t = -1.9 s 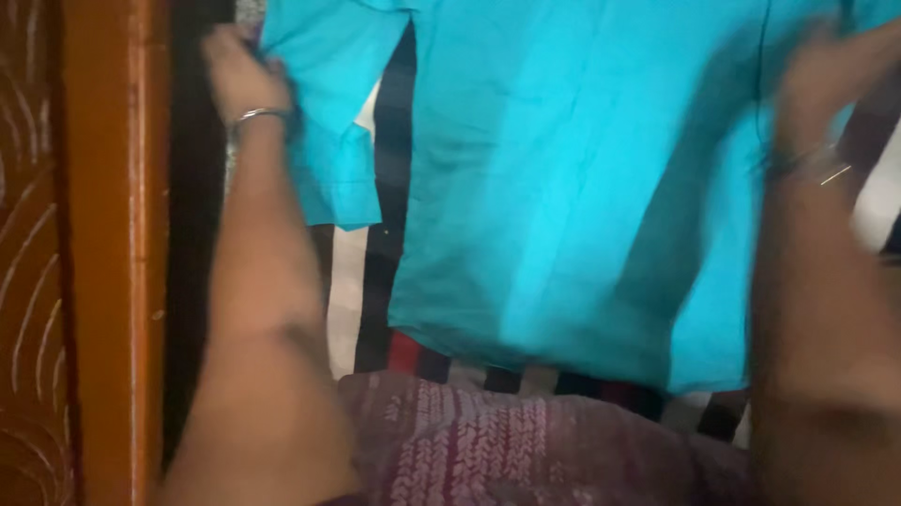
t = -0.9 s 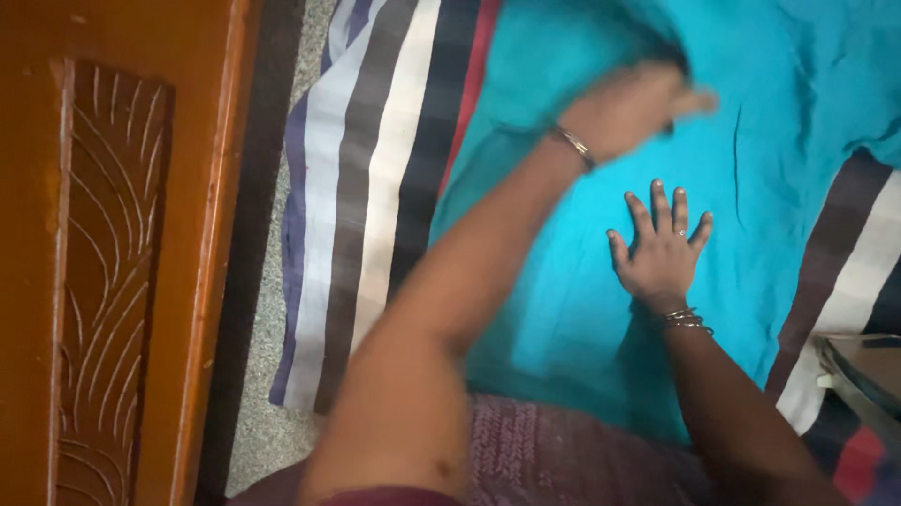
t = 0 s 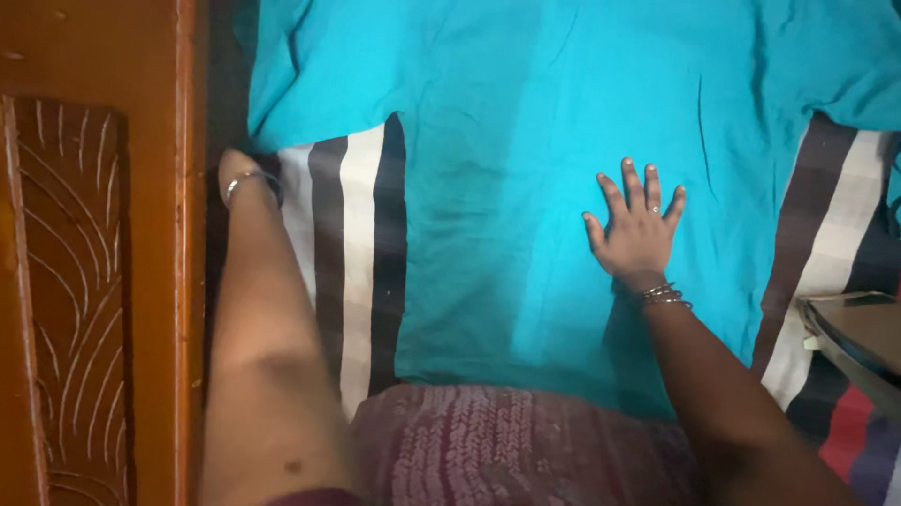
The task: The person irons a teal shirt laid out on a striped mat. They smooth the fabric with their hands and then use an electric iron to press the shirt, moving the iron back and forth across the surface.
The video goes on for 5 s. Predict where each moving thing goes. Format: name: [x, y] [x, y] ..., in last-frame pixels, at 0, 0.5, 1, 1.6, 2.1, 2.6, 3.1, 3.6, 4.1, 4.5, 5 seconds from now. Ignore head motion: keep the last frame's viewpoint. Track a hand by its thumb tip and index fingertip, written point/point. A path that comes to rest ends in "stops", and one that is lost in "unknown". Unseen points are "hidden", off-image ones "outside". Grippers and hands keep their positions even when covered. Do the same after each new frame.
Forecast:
teal shirt: [598, 148] [596, 153] [607, 187] [588, 179] [577, 163] [577, 171] [579, 167] [579, 195] [584, 181] [582, 186] [582, 190]
left hand: [252, 126]/[232, 119] [427, 303]/[397, 278] [427, 350]/[415, 331] [423, 349]/[416, 344] [403, 329]/[395, 325] [405, 340]/[394, 338] [400, 279]/[386, 289] [466, 346]/[473, 313] [510, 338]/[504, 338] [519, 392]/[515, 388] [421, 321]/[431, 305]
right hand: [586, 215]/[601, 179] [591, 220]/[608, 181] [568, 332]/[564, 288] [736, 391]/[739, 378] [752, 345]/[758, 333] [760, 357]/[747, 352] [803, 317]/[765, 322] [660, 363]/[648, 347] [633, 371]/[622, 358] [630, 421]/[612, 408] [730, 359]/[724, 329]

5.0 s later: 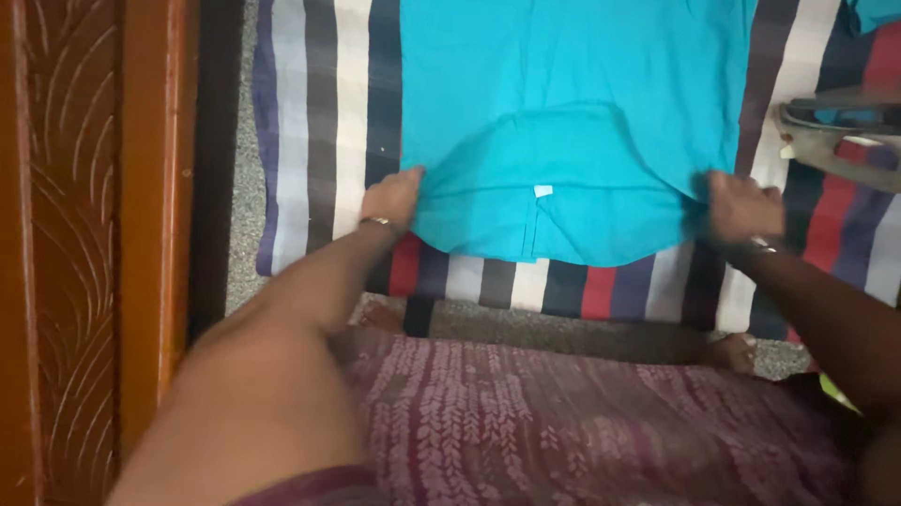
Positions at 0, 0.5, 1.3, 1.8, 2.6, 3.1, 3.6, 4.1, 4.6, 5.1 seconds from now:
left hand: [408, 188]/[418, 173] [406, 224]/[415, 214] [408, 223]/[408, 223] [465, 241]/[474, 221] [514, 243]/[521, 230] [471, 285]/[480, 281] [416, 219]/[423, 219] [415, 222]/[419, 223] [416, 218]/[420, 216] [422, 239]/[422, 228]
right hand: [713, 207]/[708, 179] [725, 236]/[708, 211] [749, 207]/[756, 207] [651, 255]/[651, 249] [540, 257]/[529, 247] [589, 296]/[577, 284] [624, 253]/[605, 233] [610, 288]/[599, 282] [734, 216]/[739, 224] [703, 239]/[722, 230]

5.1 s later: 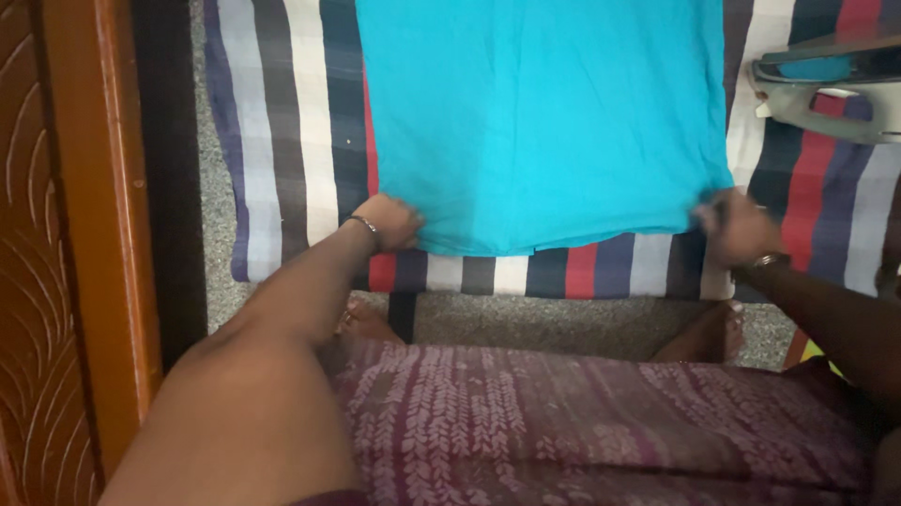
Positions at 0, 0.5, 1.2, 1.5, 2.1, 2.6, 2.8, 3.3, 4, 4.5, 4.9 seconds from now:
teal shirt: [542, 37] [542, 46] [538, 54] [538, 54] [545, 39] [542, 40] [541, 40] [541, 39] [513, 0] stops
left hand: [408, 240]/[407, 229] [395, 220]/[404, 215] [373, 217]/[377, 213] [379, 241]/[374, 234] [474, 227]/[498, 221] [476, 201]/[472, 194] [481, 210]/[476, 200] [466, 264]/[463, 261] [458, 279]/[495, 270] [514, 156]/[499, 114] [445, 174]/[403, 153]
right hand: [695, 215]/[714, 203] [695, 223]/[676, 202] [698, 210]/[672, 191] [709, 214]/[682, 191] [619, 221]/[621, 209] [612, 217]/[619, 210] [611, 238]/[613, 224] [635, 260]/[619, 252] [581, 272]/[557, 247] [641, 148]/[682, 120] [807, 85]/[892, 85]

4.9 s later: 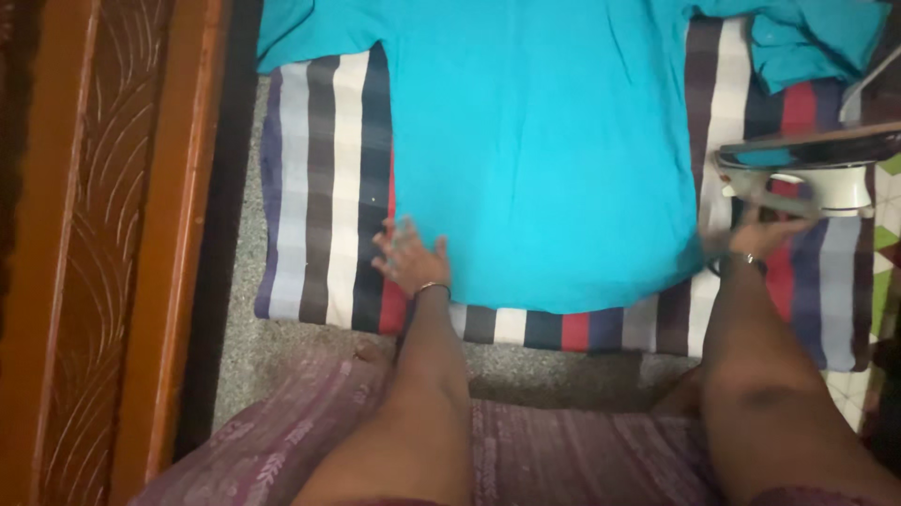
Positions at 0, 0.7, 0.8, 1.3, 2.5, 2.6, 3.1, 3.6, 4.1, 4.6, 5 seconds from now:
electric iron: [808, 171] [728, 128] [665, 146] [582, 189] [615, 222] [613, 198] [636, 169] [637, 253] [650, 248] [618, 206] [581, 206]
left hand: [448, 239]/[411, 217] [537, 366]/[564, 321] [539, 366]/[566, 322] [534, 363]/[567, 320] [493, 298]/[509, 225] [485, 289]/[506, 225] [471, 269]/[504, 229] [480, 277]/[501, 234] [489, 267]/[490, 240] [494, 256]/[491, 249] [479, 246]/[476, 246]
right hand: [761, 194]/[828, 201] [751, 119]/[767, 122] [687, 132]/[709, 136] [602, 182]/[610, 178] [638, 210]/[646, 215] [640, 179]/[648, 184] [658, 145]/[651, 156] [667, 235]/[655, 248] [680, 235]/[667, 252] [633, 181]/[633, 192] [587, 197]/[594, 172]

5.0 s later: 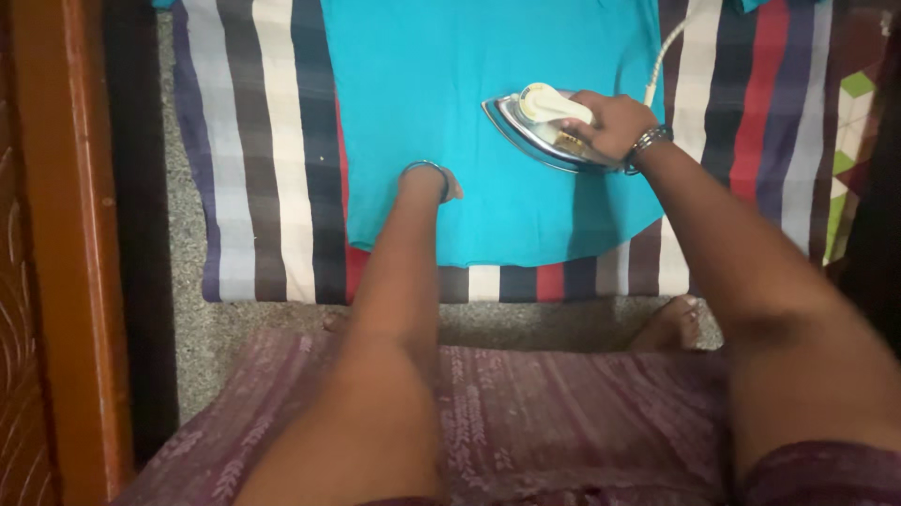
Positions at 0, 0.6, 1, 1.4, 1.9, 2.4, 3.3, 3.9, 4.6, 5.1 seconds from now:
electric iron: [555, 129] [562, 237] [532, 179] [517, 153] [506, 254] [422, 140] [446, 255] [568, 101] [568, 51] [587, 114]
left hand: [450, 193]/[447, 193] [446, 187]/[458, 184] [383, 156]/[390, 141] [373, 175]/[376, 169] [345, 222]/[347, 222] [323, 110]/[325, 112] [302, 114]/[303, 108] [465, 196]/[472, 183] [511, 265]/[518, 209] [509, 267]/[515, 208]
right hand: [560, 127]/[567, 100] [571, 267]/[564, 237] [551, 204]/[551, 167] [515, 173]/[526, 146] [504, 270]/[503, 240] [408, 148]/[425, 128] [442, 259]/[446, 236] [571, 78]/[585, 79] [585, 54]/outside [590, 120]/[636, 89]

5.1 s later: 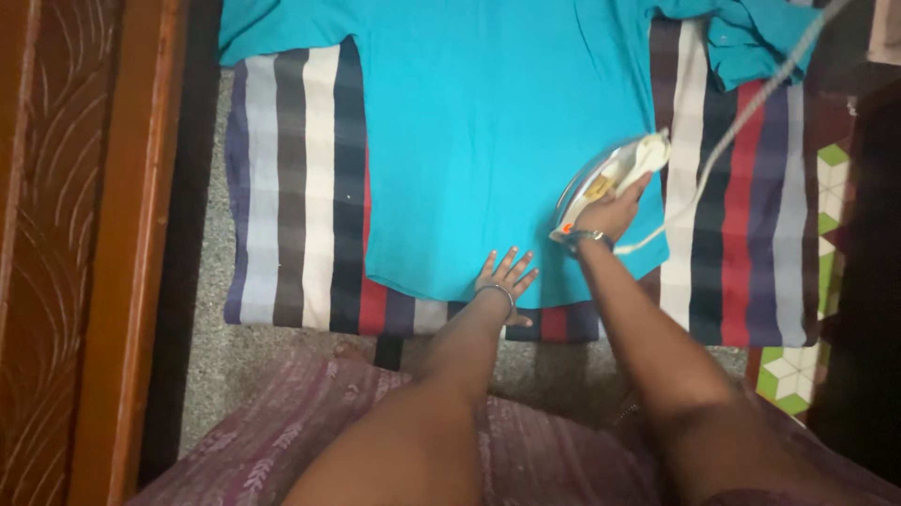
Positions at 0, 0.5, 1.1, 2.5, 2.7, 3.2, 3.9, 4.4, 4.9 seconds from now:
electric iron: [608, 188] [653, 119] [668, 240] [615, 152] [613, 103] [639, 132] [672, 19] [683, 28] [681, 5]
left hand: [529, 325]/[536, 269] [532, 328]/[539, 272] [531, 333]/[540, 277] [549, 298]/[544, 265] [555, 234]/[551, 211] [529, 183]/[533, 139] [518, 201]/[523, 152] stops
right hand: [611, 194]/[653, 170] [659, 125]/[699, 87] [694, 261]/[711, 212] [623, 160]/[651, 118] [637, 103]/[646, 69] [649, 130]/[666, 125] outside [709, 10]/outside outside

